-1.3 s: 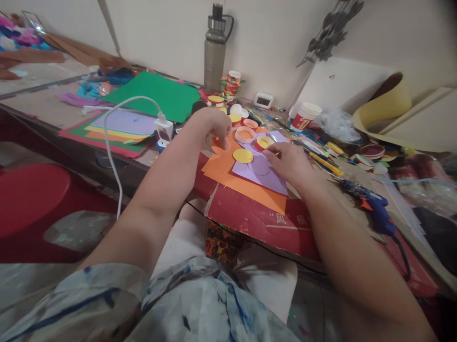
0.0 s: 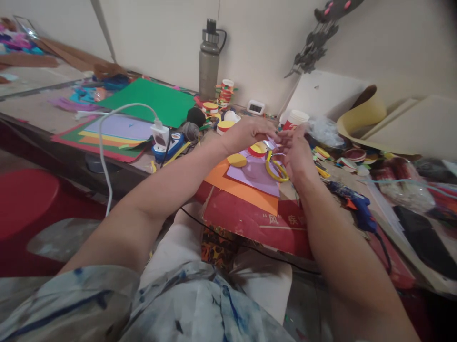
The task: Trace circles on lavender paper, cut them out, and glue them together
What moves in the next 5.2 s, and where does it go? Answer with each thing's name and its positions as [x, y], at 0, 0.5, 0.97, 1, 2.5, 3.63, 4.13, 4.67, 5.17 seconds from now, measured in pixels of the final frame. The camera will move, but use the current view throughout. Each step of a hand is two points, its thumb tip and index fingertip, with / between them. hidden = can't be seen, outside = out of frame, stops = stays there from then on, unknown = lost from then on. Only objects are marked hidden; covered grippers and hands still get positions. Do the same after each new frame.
two-sided orange and lavender paper circle: [271, 142] [275, 140] [275, 142] [274, 142] [221, 147] stops
lavender paper circle: [254, 172] [254, 172] [254, 172] [254, 172] [254, 172] [269, 155] [262, 163] stops
yellow paper circle: [237, 161] [237, 161] [237, 161] [237, 161] [251, 131] [244, 160] stops
blue hot glue gun: [356, 203] [356, 203] [356, 203] [356, 203] [356, 203] [356, 203] [354, 199] [371, 189] [373, 189]
left hand: [270, 137]/[274, 140] [277, 127]/[272, 133] [285, 138]/[272, 142] [283, 137]/[271, 141] [252, 136]/[251, 128] [267, 158]/[256, 157] [256, 163]/[249, 157] stops
right hand: [299, 118]/[279, 137] [276, 133]/[286, 139] [277, 129]/[282, 145] [277, 128]/[282, 145] [271, 142]/[278, 146] [286, 140]/[285, 144] [355, 207]/[363, 214] [363, 210]/[378, 198] [379, 211]/[372, 194]

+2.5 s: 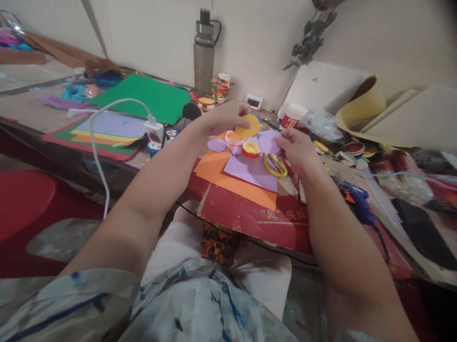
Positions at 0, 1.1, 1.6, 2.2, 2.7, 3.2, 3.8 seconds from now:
lavender paper circle: [256, 167] [266, 150] [259, 158] [257, 158] stops
yellow paper circle: [248, 126] [240, 156] stops
blue hot glue gun: [359, 199] [359, 199] [352, 193] [371, 183] [372, 182] [392, 176] [339, 147]
left hand: [249, 131]/[248, 124] [265, 154]/[253, 152] [253, 159]/[246, 153] [251, 158]/[246, 153] [252, 158]/[246, 154] [271, 139]/[264, 143] [329, 177]/[307, 175]
right hand: [268, 137]/[275, 141] [283, 134]/[283, 138] [352, 201]/[361, 207] [361, 203]/[376, 191] [377, 204]/[370, 188] [365, 178]/[367, 184] [323, 144]/[306, 154]

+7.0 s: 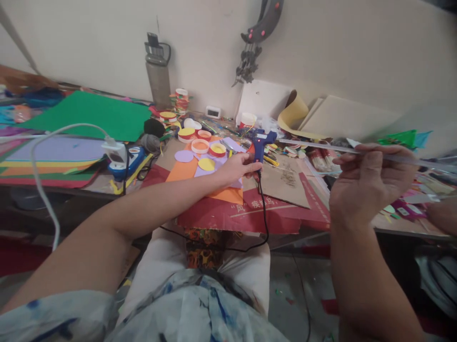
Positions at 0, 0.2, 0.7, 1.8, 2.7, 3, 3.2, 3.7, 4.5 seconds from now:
lavender paper circle: [223, 166] [223, 166] [223, 166] [223, 166] [223, 166] [226, 168] [229, 168] [216, 132] [226, 138]
blue hot glue gun: [260, 141] [261, 141] [262, 141] [247, 124] [261, 130] [263, 130] [264, 131] [262, 132] [253, 137]
long translucent glue stick: [364, 153] [361, 151] [362, 151] hidden [313, 145] [316, 152] [318, 150] [318, 153] [313, 155]
left hand: [264, 166]/[259, 168] [266, 166]/[259, 169] [267, 167]/[260, 169] [256, 151]/[251, 153] [223, 149]/[223, 150] [219, 173]/[225, 164] [221, 172]/[225, 165] [216, 132]/[214, 127] [227, 144]/[230, 137]
right hand: [370, 154]/[381, 156] [363, 149]/[375, 152] [359, 148]/[368, 151] unknown

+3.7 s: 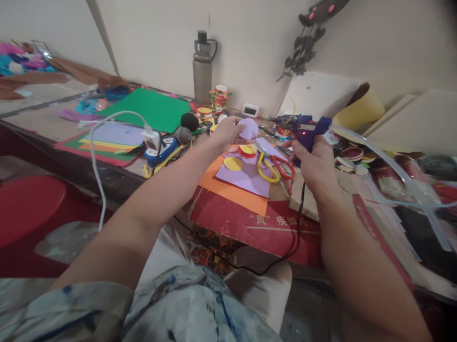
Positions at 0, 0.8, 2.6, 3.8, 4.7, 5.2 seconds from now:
lavender paper circle: [248, 128] [259, 135] [262, 134] [263, 137] [258, 127] [258, 124]
blue hot glue gun: [307, 132] [293, 138] [292, 139] [301, 138] [297, 139] [291, 142]
long translucent glue stick: [398, 169] [387, 171] [379, 177] [388, 181] [382, 181] [378, 176]
left hand: [248, 128]/[248, 122] [258, 143]/[264, 135] [262, 146]/[271, 131] [260, 147]/[267, 136] [255, 137]/[260, 119] [255, 137]/[257, 121]
right hand: [287, 138]/[293, 142] [276, 146]/[284, 144] [276, 149]/[282, 145] [284, 143]/[292, 136] [279, 145]/[286, 138] [277, 151]/[280, 144]

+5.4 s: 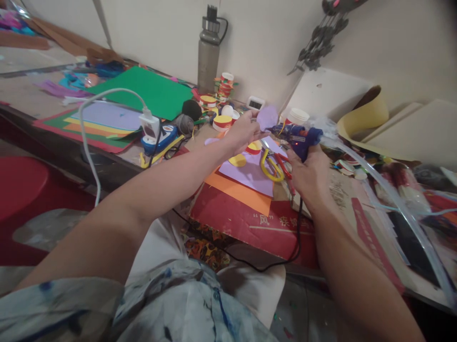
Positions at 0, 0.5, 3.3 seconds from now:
lavender paper circle: [267, 118] [270, 125] [273, 132]
blue hot glue gun: [301, 139] [309, 138] [310, 137]
long translucent glue stick: [388, 185] [398, 199] [399, 205]
left hand: [263, 132]/[266, 114] [267, 135]/[273, 121] [276, 138]/[281, 126]
right hand: [285, 148]/[288, 142] [293, 143]/[296, 138] [292, 145]/[293, 139]

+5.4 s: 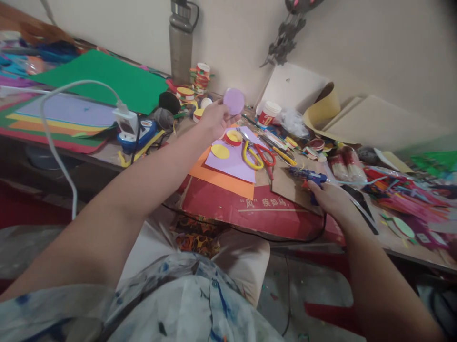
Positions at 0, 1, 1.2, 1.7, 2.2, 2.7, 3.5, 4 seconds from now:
yellow paper circle: [221, 151] [230, 150] [256, 118] [255, 116] [255, 115] [254, 118] [254, 125] [254, 127]
left hand: [232, 113]/[232, 96] [230, 106]/[233, 86] [240, 116]/[245, 97] [251, 126]/[258, 109] [257, 118]/[257, 112] [256, 118]/[252, 120] [260, 123]/[250, 123] [258, 131]/[250, 130]

